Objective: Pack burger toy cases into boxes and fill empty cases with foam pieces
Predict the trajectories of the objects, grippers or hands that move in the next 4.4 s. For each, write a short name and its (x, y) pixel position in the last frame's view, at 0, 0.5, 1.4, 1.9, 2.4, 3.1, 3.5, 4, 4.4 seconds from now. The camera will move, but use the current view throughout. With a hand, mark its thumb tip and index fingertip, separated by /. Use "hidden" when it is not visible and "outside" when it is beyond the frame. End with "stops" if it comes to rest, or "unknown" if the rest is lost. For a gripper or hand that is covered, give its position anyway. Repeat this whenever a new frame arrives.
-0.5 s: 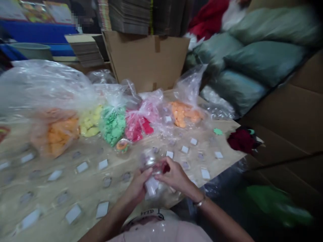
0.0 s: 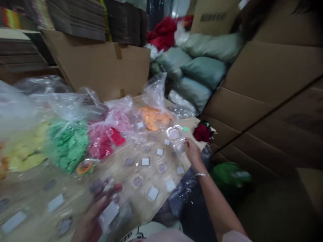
clear clamshell case: (107, 207) (108, 202) outside hidden hidden hidden hidden hidden hidden
clear clamshell case: (176, 138) (200, 142) hidden hidden hidden hidden hidden hidden hidden
clear clamshell case: hidden hidden (106, 203) outside outside hidden hidden hidden hidden
left hand: (107, 192)/(111, 180) (107, 188)/(110, 179) outside unknown
right hand: (186, 144)/(184, 141) (200, 138)/(200, 134) (105, 202)/(109, 203) outside unknown

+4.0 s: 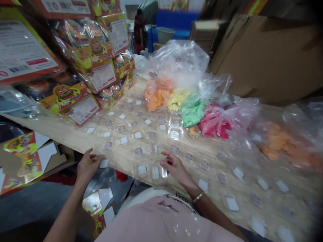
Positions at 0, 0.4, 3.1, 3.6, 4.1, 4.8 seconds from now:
clear clamshell case: (175, 130) (175, 130) (175, 130) (180, 148) (189, 137) hidden
right hand: (160, 162)/(161, 155) (167, 162)/(165, 153) unknown

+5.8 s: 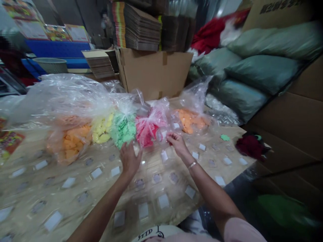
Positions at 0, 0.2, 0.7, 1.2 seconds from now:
clear clamshell case: (163, 145) (153, 154) (155, 166) (147, 171)
left hand: (141, 150)/(133, 141) (146, 156)/(138, 144) (155, 168)/(156, 158) (149, 165)/(145, 160)
right hand: (166, 136)/(166, 136) (158, 142)/(158, 141) (153, 154)/(152, 153) (144, 181)/(146, 177)

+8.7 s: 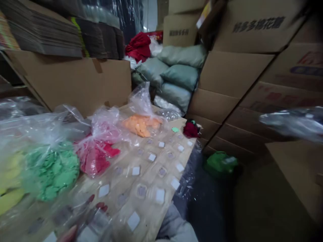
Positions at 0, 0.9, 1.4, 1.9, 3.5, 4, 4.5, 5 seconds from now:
stack of clear clamshell cases: hidden (138, 201) (116, 170) (110, 139) (99, 144) (104, 162) (111, 185) outside
clear clamshell case: hidden hidden (147, 159) (137, 139) (128, 139) (128, 139) hidden hidden
bag of red foam pieces: (96, 153) (96, 153) (96, 153) (100, 147) (102, 152) stops

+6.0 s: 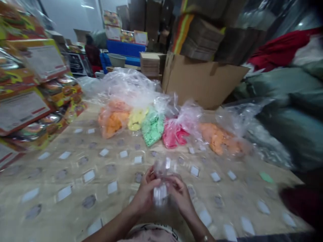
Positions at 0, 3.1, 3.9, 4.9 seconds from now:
stack of clear clamshell cases: (163, 183) (204, 175) hidden hidden
bag of orange foam pieces: (222, 139) (222, 139) (220, 132) (217, 130)
left hand: (162, 180)/(157, 166) (206, 166)/(202, 165) (223, 140)/(221, 140) (210, 136)/(216, 136)
right hand: (166, 183)/(164, 180) (226, 172)/(221, 163) (293, 195)/(288, 196) (243, 153)/(245, 151)

